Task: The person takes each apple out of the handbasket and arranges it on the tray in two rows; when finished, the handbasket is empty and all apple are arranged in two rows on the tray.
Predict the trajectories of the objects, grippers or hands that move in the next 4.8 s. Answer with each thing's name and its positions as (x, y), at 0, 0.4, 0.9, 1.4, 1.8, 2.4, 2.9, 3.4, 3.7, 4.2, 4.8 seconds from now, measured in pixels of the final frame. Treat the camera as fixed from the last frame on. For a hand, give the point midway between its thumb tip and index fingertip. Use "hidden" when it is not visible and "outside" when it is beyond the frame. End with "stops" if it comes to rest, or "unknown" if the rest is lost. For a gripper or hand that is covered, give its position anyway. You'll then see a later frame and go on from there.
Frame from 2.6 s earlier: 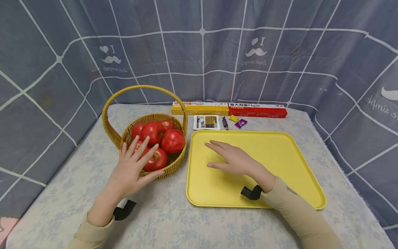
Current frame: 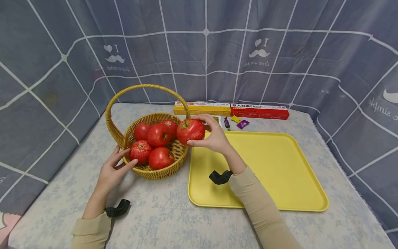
red apple: (190, 132) (205, 127) (205, 135) (205, 138) stops
red apple: (159, 135) (159, 135) (159, 135) (159, 135) (159, 135) (159, 135) (159, 135) (157, 135) (163, 135) (193, 135) (248, 119)
right hand: (188, 129) (204, 123) (203, 133) (205, 138) (206, 124) (170, 130) (155, 133) (151, 134) (157, 133) (190, 134) (245, 115)

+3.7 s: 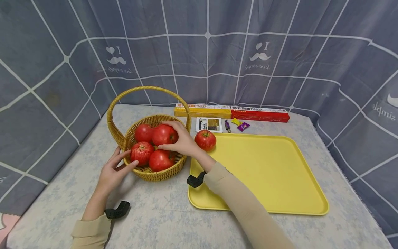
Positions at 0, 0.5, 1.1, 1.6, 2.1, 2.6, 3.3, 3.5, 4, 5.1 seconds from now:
red apple: (164, 136) (194, 137) (249, 121) (251, 129) (250, 139) stops
red apple: (161, 160) (161, 160) (161, 160) (161, 160) (161, 160) (161, 160) (161, 160) (161, 160) (162, 159) (173, 145)
right hand: (158, 135) (190, 135) (246, 117) (247, 123) (246, 132) (251, 126) (196, 123) (177, 136) (155, 154) (168, 146)

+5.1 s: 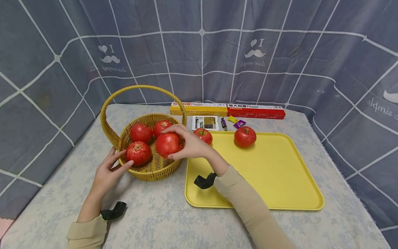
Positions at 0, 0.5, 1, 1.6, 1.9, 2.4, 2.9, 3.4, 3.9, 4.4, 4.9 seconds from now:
red apple: (169, 145) (218, 121) (266, 115) (272, 126) (277, 132) (279, 136) stops
right hand: (163, 145) (216, 120) (264, 111) (271, 120) (276, 125) (279, 128) (266, 102) (185, 128) (144, 147) (129, 150) (137, 156)

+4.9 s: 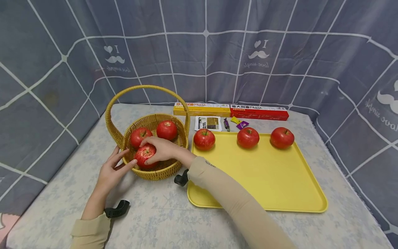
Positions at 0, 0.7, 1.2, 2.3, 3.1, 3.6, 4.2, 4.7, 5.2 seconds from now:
red apple: (147, 156) (163, 147) (191, 156) (204, 178) stops
red apple: (167, 131) (167, 131) (167, 131) (167, 131) (167, 131) (167, 131) (163, 129) (162, 131) (163, 140)
right hand: (140, 155) (158, 146) (189, 155) (203, 178) (155, 120) (154, 119) (154, 126) (155, 128) (154, 137)

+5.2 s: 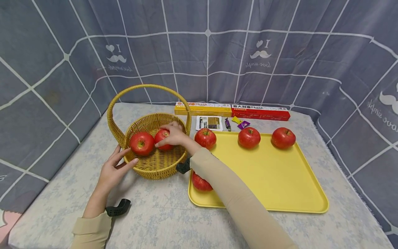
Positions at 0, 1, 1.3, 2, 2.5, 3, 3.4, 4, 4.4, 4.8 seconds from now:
red apple: (164, 139) (171, 137) (200, 139) (248, 161) (249, 174) (251, 179) stops
right hand: (155, 136) (163, 134) (190, 134) (243, 160) (248, 177) (246, 162) (205, 115) (146, 118) (138, 134) (137, 145)

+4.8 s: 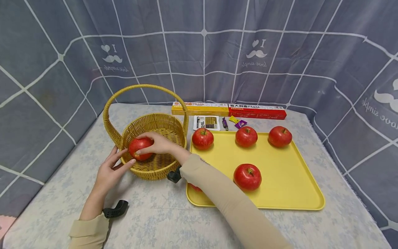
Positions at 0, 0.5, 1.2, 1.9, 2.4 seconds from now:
red apple: (141, 148) (142, 149) (163, 138) (256, 138) (290, 167)
right hand: (134, 145) (137, 145) (158, 131) (255, 130) (290, 158)

